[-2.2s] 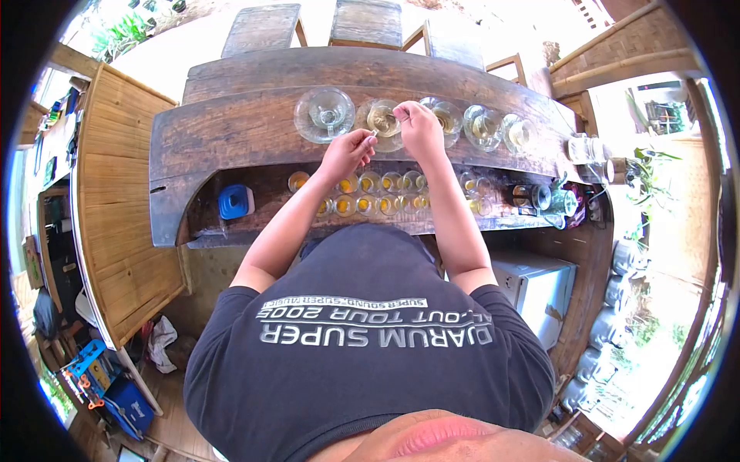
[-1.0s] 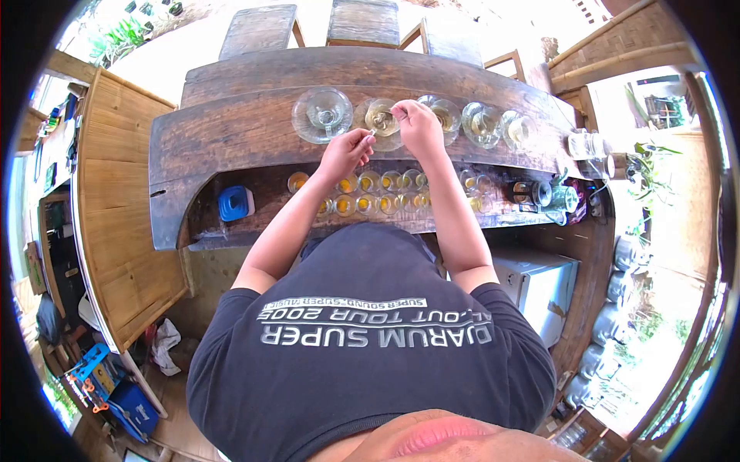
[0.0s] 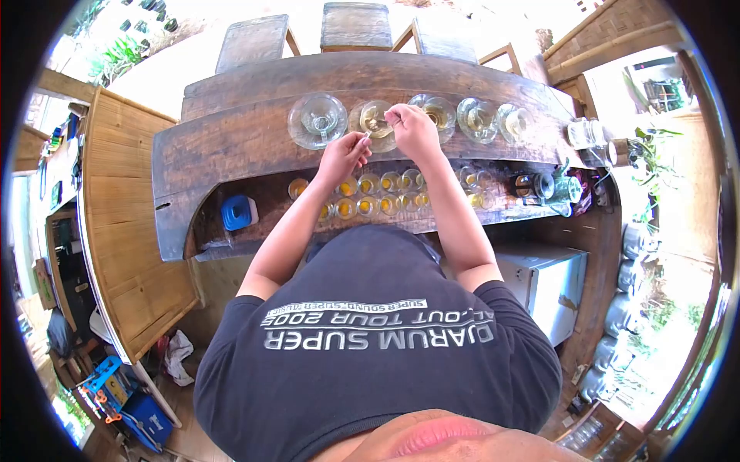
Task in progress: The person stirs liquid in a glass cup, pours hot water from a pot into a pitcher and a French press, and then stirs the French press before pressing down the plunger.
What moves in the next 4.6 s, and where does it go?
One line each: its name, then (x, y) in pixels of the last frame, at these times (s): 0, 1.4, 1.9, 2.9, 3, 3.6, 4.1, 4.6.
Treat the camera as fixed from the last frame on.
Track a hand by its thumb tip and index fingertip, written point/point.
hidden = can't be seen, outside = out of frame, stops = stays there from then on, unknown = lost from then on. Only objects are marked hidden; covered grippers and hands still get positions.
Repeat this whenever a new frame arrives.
metal spoon: (379, 120) (463, 148) (509, 209) (505, 196) stops
French press plunger with black knob: (546, 185) (546, 185) (546, 185) (546, 185) (546, 185) (547, 182) (566, 180) (579, 180)
left hand: (368, 136)/(370, 140) (387, 136)/(383, 134) (418, 173)/(413, 168) (529, 215)/(526, 212) (532, 210)/(527, 208) (544, 206)/(538, 208) stops
right hand: (386, 112)/(388, 113) (471, 160)/(465, 152) (509, 214)/(508, 211) (552, 209)/(553, 205) (563, 200)/(566, 196) (553, 183)/(557, 185) (573, 182)/(576, 183) (585, 185)/(588, 180)

